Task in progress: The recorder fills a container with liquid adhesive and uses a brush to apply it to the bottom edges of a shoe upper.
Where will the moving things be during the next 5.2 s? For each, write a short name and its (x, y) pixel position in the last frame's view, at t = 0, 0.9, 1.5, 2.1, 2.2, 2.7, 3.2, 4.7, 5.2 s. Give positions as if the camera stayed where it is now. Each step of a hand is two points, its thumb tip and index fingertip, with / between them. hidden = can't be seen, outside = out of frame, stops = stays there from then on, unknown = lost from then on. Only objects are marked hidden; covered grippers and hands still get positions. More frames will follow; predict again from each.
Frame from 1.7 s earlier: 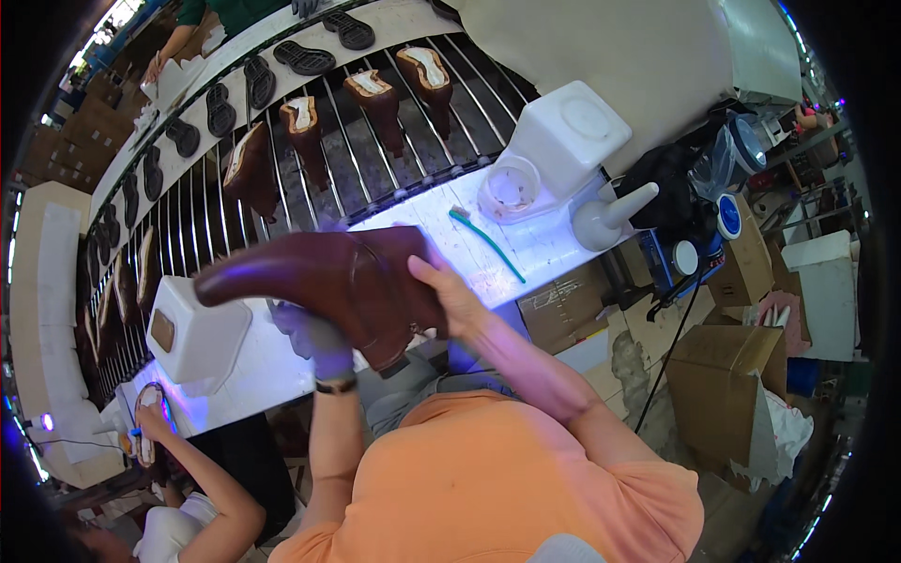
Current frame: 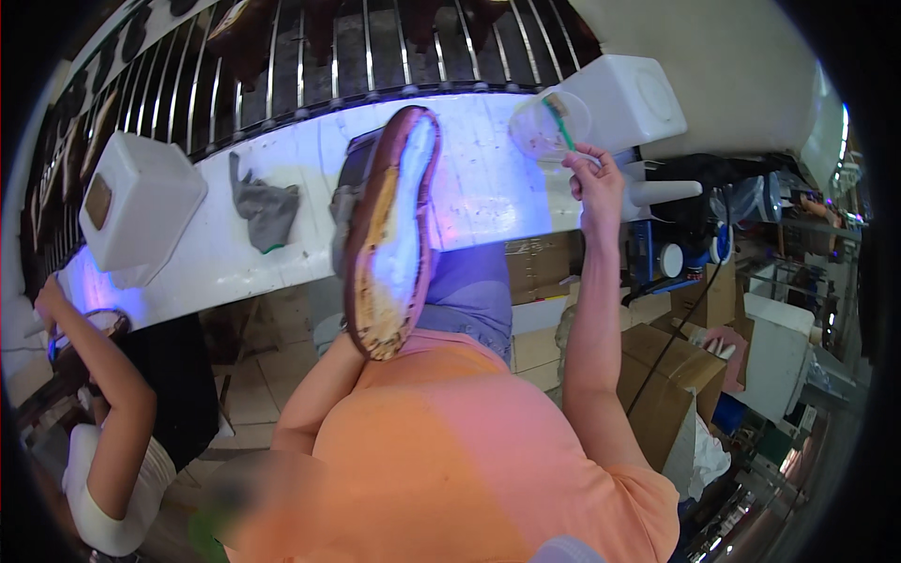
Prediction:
brown leather boot upper: (386, 232) (412, 228) (410, 226) (412, 220) (408, 223) (406, 230) (398, 221) (385, 174) (407, 254)
green toothbrush: (566, 132) (464, 186) (465, 167) (440, 294) (440, 301) (449, 322) (450, 283) (572, 123) (558, 136)
left hand: (360, 243)/(397, 222) (437, 245)/(390, 212) (445, 245)/(382, 224) (438, 249)/(383, 196) (435, 241)/(379, 194) (429, 244)/(397, 180) (430, 282)/(410, 159) (325, 139)/(370, 134) (361, 205)/(412, 208)
right hand: (573, 154)/(569, 147) (477, 209)/(477, 195) (486, 181)/(484, 177) (470, 297)/(460, 282) (472, 290)/(465, 275) (485, 308)/(473, 297) (497, 278)/(484, 259) (583, 146)/(585, 139) (576, 153)/(570, 157)

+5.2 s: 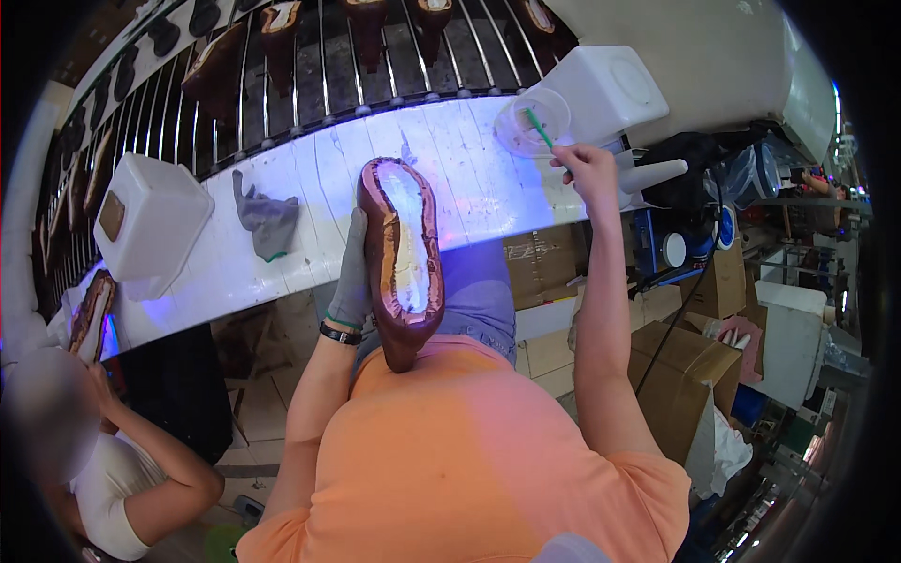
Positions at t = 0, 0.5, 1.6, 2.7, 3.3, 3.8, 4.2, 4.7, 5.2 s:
brown leather boot upper: (400, 258) (420, 264) (424, 267) (427, 266) (429, 268) (426, 268) (430, 268) (429, 275) (410, 306)
green toothbrush: (542, 132) (440, 157) (422, 171) (470, 255) (483, 285) (473, 266) (484, 280) (472, 271) (437, 246)
left hand: (353, 213)/(402, 213) (368, 213)/(411, 210) (382, 208)/(414, 200) (381, 209)/(416, 203) (384, 210)/(415, 202) (383, 208)/(416, 205) (388, 207)/(417, 203) (403, 186)/(433, 179) (499, 272)/(492, 238)
right hand: (559, 147)/(555, 151) (465, 161)/(466, 169) (444, 165)/(451, 166) (490, 243)/(494, 238) (498, 265)/(499, 260) (491, 256)/(493, 249) (503, 269)/(507, 259) (491, 259)/(478, 240) (455, 235)/(439, 214)

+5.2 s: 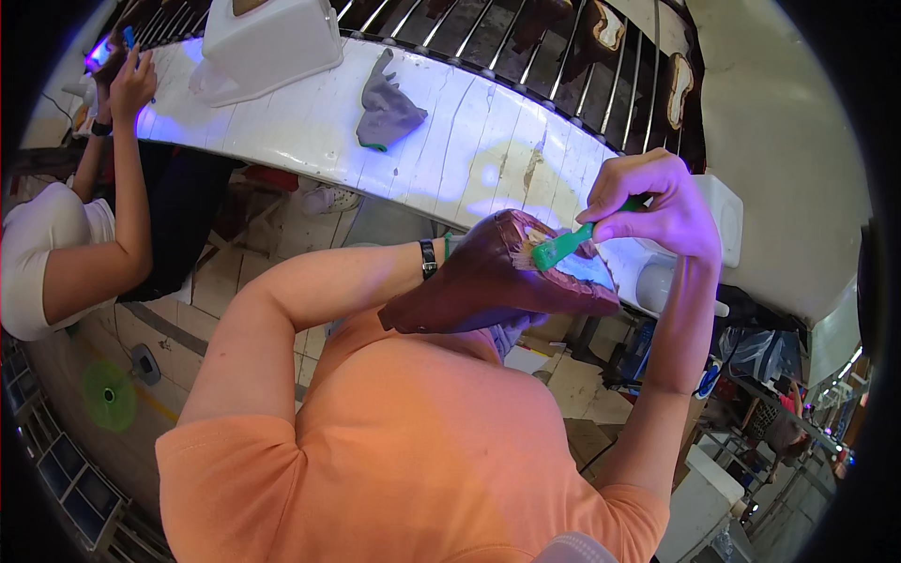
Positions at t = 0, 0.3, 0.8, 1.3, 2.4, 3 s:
brown leather boot upper: (496, 274) (494, 278) (496, 237) (498, 169) (431, 18) outside
green toothbrush: (570, 243) (585, 263) (582, 227) (629, 159) (570, 202) (580, 220)
left hand: (590, 296)/(604, 268) (564, 308)/(594, 272) (562, 212)/(563, 196) (519, 143)/(504, 120) (389, 23)/(384, 16) outside
right hand: (592, 246)/(589, 221) (603, 262)/(600, 239) (605, 239)/(611, 222) (634, 186)/(635, 186) (571, 222)/(574, 219) (578, 238)/(581, 235)

